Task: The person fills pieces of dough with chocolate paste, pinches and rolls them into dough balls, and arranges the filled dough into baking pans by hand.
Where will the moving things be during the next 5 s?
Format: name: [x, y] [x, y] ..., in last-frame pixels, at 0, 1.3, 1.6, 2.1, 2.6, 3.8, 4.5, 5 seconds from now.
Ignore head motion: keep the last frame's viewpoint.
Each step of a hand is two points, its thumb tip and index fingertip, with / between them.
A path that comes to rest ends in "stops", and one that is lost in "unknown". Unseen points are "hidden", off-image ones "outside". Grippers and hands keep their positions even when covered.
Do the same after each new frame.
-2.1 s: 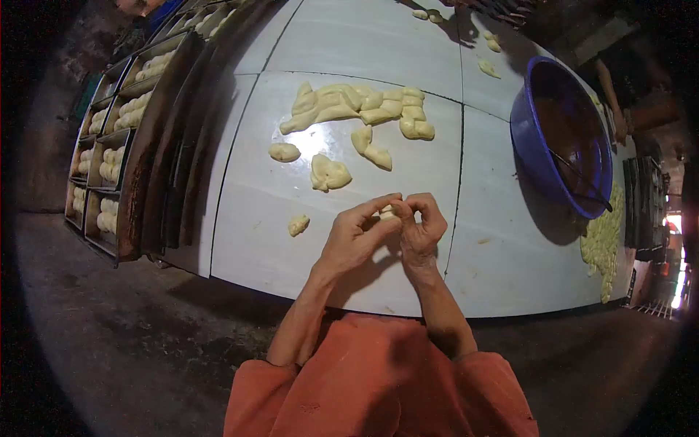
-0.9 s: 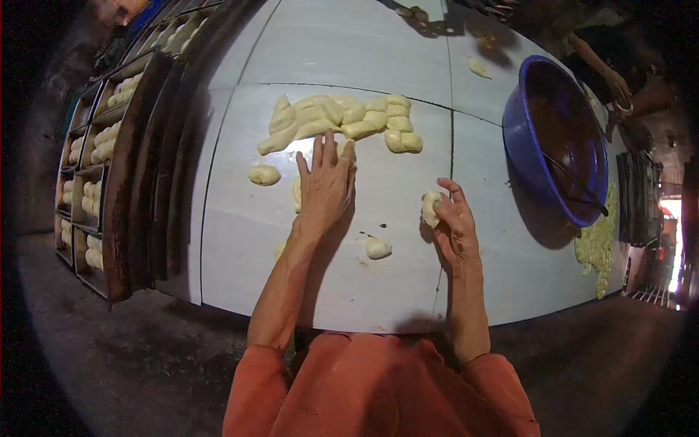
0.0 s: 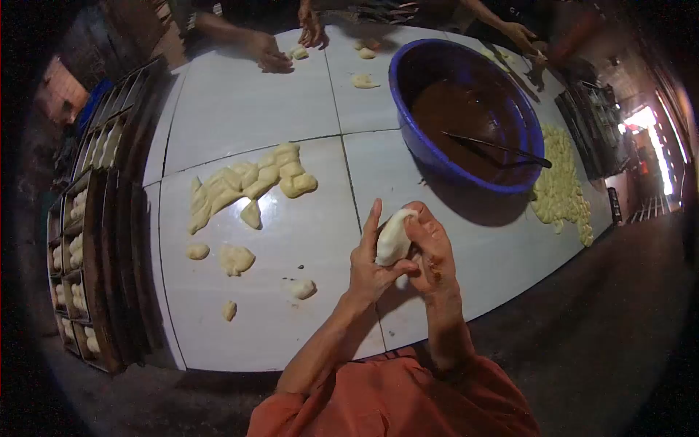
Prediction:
pale dough piece: [394, 237] [314, 240] [286, 247] [284, 251] [300, 269] hidden [296, 273] [296, 273]
pale dough piece: [251, 214] [251, 214] [251, 214] [251, 214] [251, 214] [306, 251] [458, 155] [444, 150]
left hand: [415, 257]/[380, 202] [287, 242]/[296, 234] [272, 251]/[274, 240] [271, 260]/[275, 247] [283, 264]/[289, 260] [284, 255]/[289, 249] [413, 244]/[393, 207] [377, 237]/[372, 224]
right hand: [410, 220]/[402, 211] [317, 248]/[316, 224] [283, 255]/[280, 243] [279, 269]/[273, 253] [285, 260]/[295, 255] [293, 258]/[295, 247] [476, 136]/[467, 133] [437, 145]/[437, 148]

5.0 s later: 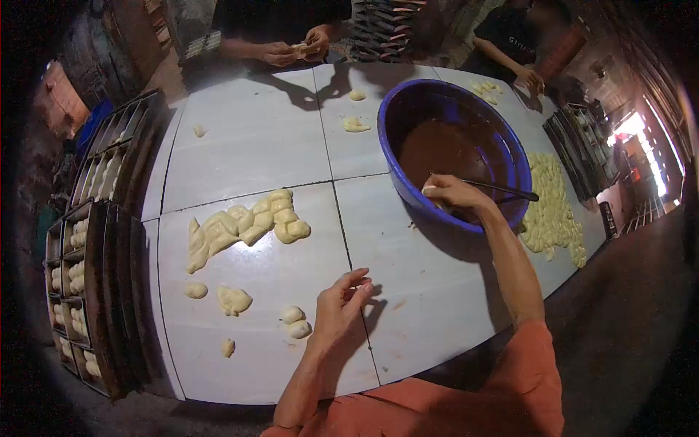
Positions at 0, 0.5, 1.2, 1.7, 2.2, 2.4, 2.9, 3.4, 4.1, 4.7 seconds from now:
pale dough piece: [433, 192] [370, 250] [304, 289] [305, 287] [312, 297] [310, 310] [309, 319] hidden hidden [315, 317]
pale dough piece: [240, 299] [240, 299] [240, 299] [240, 299] [240, 299] [240, 299] [240, 299] [238, 296] [256, 292] [293, 293]
left hand: [367, 283]/[363, 270] [345, 258]/[362, 251] [281, 277]/[288, 268] [290, 290]/[294, 279] [304, 297]/[306, 291] [290, 297]/[298, 289] [298, 328]/[287, 304] [227, 310]/[206, 281] [239, 304]/[237, 295] [280, 307]/[269, 283]
right hand: [425, 190]/[425, 192] [384, 224]/[374, 222] [295, 283]/[294, 277] [295, 294]/[296, 280] [308, 292]/[312, 284] [317, 315]/[314, 302] [314, 316]/[314, 307] [231, 301]/[225, 282] [249, 300]/[248, 294] [279, 292]/[278, 285]

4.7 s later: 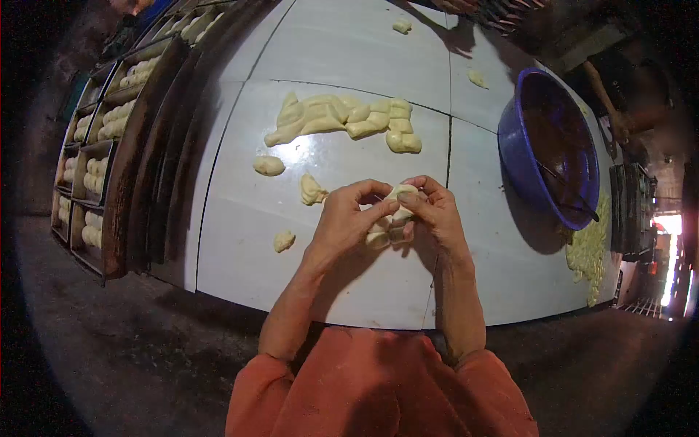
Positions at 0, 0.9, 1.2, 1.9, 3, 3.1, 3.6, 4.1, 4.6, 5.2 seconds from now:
filled dough ball: [377, 239] [377, 239] [377, 239] [377, 239] [377, 239] [377, 239] [377, 239] [362, 250] [355, 256] [355, 256]
pale dough piece: [400, 234] [400, 234] [400, 234] [400, 234] [400, 234] [400, 234] [400, 234] [379, 247] hidden hidden
pale dough piece: [401, 201] [545, 169] [531, 172] [452, 177] [411, 196] [403, 198] [397, 221] [371, 238] hidden hidden
pale dough piece: [312, 191] [312, 191] [312, 191] [312, 191] [312, 191] [312, 191] [312, 191] [312, 191] [310, 187] [417, 202]
left hand: [396, 208]/[385, 180] [490, 217]/[486, 199] [479, 212]/[474, 200] [438, 166]/[440, 163] [411, 192]/[417, 179] [409, 193]/[409, 185] [388, 249]/[377, 202] [369, 258]/[362, 218] [295, 211]/[279, 194] [418, 197]/[401, 156]
right hand: [405, 191]/[400, 185] [551, 157]/[548, 157] [530, 170]/[527, 171] [459, 187]/[463, 157] [414, 176]/[424, 175] [403, 181]/[412, 178] [407, 222]/[404, 209] [375, 259]/[372, 230] [298, 188]/[309, 171] [414, 203]/[416, 192]

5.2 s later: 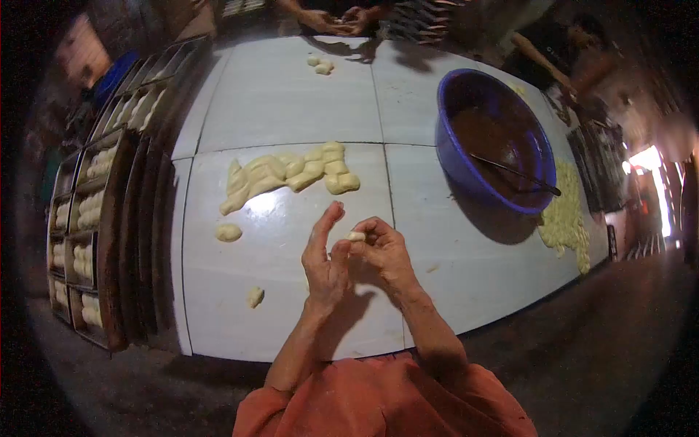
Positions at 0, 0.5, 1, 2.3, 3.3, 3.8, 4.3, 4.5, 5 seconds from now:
pale dough piece: [356, 237] [494, 170] [481, 172] [338, 229] [349, 252] [348, 276] [357, 274] stops
pale dough piece: [348, 181] [348, 181] [348, 181] [348, 181] [348, 181] [348, 181] [346, 179] [363, 192] [410, 188]
left hand: [345, 236]/[327, 202] [419, 236]/[413, 211] [409, 238]/[402, 225] [331, 218]/[335, 212] [341, 241]/[344, 237] [350, 293]/[339, 259] [336, 206]/[333, 180] [342, 186]/[340, 176] [346, 205]/[341, 181]
right hand: [350, 240]/[351, 230] [507, 154]/[502, 152] [480, 160]/[475, 164] [338, 226]/[336, 222] [348, 250]/[352, 236] [355, 272]/[355, 264] [343, 180]/[348, 165] [363, 188]/[367, 190] [417, 175]/[396, 173]

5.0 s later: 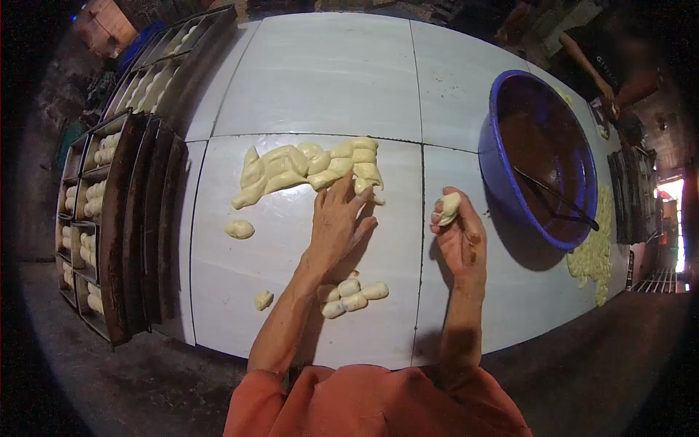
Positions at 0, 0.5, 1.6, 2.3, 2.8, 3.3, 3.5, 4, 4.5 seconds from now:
pale dough piece: [355, 302] [355, 302] [355, 302] [355, 302] [355, 302] [355, 302] [355, 302] [355, 302] [344, 312]
pale dough piece: [348, 287] [348, 287] [348, 287] [348, 287] [348, 287] [348, 287] [348, 287] [348, 287] [335, 300]
pale dough piece: [375, 291] [375, 291] [375, 291] [375, 291] [375, 291] [375, 291] [375, 291] [375, 291] [366, 302]
pale dough piece: [448, 208] [433, 254] [525, 183] [404, 245] [368, 266] [373, 270] [373, 273] [364, 286] [357, 294]
left hand: [373, 215]/[370, 188] [427, 260]/[425, 245] [460, 274]/[456, 256] [382, 241]/[383, 231] [359, 247]/[366, 239] [365, 266]/[370, 252] [367, 272]/[369, 263] [352, 309]/[339, 271] [353, 316]/[347, 284]
right hand: [459, 197]/[435, 189] [439, 250]/[444, 244] [516, 190]/[514, 190] [405, 259]/[410, 234] [373, 263]/[366, 248] [374, 258]/[378, 257] [373, 257]/[378, 256] [371, 292]/[370, 271] [360, 316]/[354, 288]

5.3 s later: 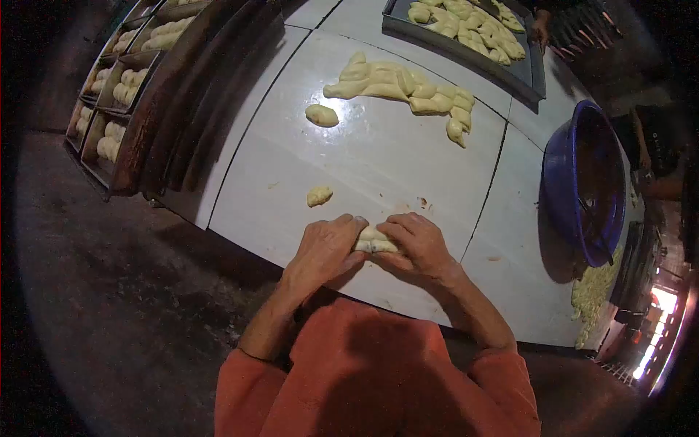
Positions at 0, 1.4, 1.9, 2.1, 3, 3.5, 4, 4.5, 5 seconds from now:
filled dough ball: [365, 246] [351, 249] stops
pale oval dough piece: [321, 115] [504, 197] [595, 209] [568, 194] [543, 199] [485, 177] [480, 184] [479, 209] [447, 214]
left hand: [364, 252]/[362, 224] [527, 189]/[523, 152] [542, 238]/[542, 195] [533, 223]/[530, 200] [544, 196]/[545, 198] [493, 177]/[484, 163] [494, 188]/[492, 175] [495, 218]/[501, 198] [455, 197]/[451, 199]
right hand: [377, 255]/[381, 225] [506, 197]/[514, 185] [607, 204]/[604, 201] [571, 195]/[570, 189] [568, 187]/[561, 180] [484, 188]/[493, 179] [478, 199]/[487, 185] [498, 193]/[500, 201] [461, 228]/[470, 209]

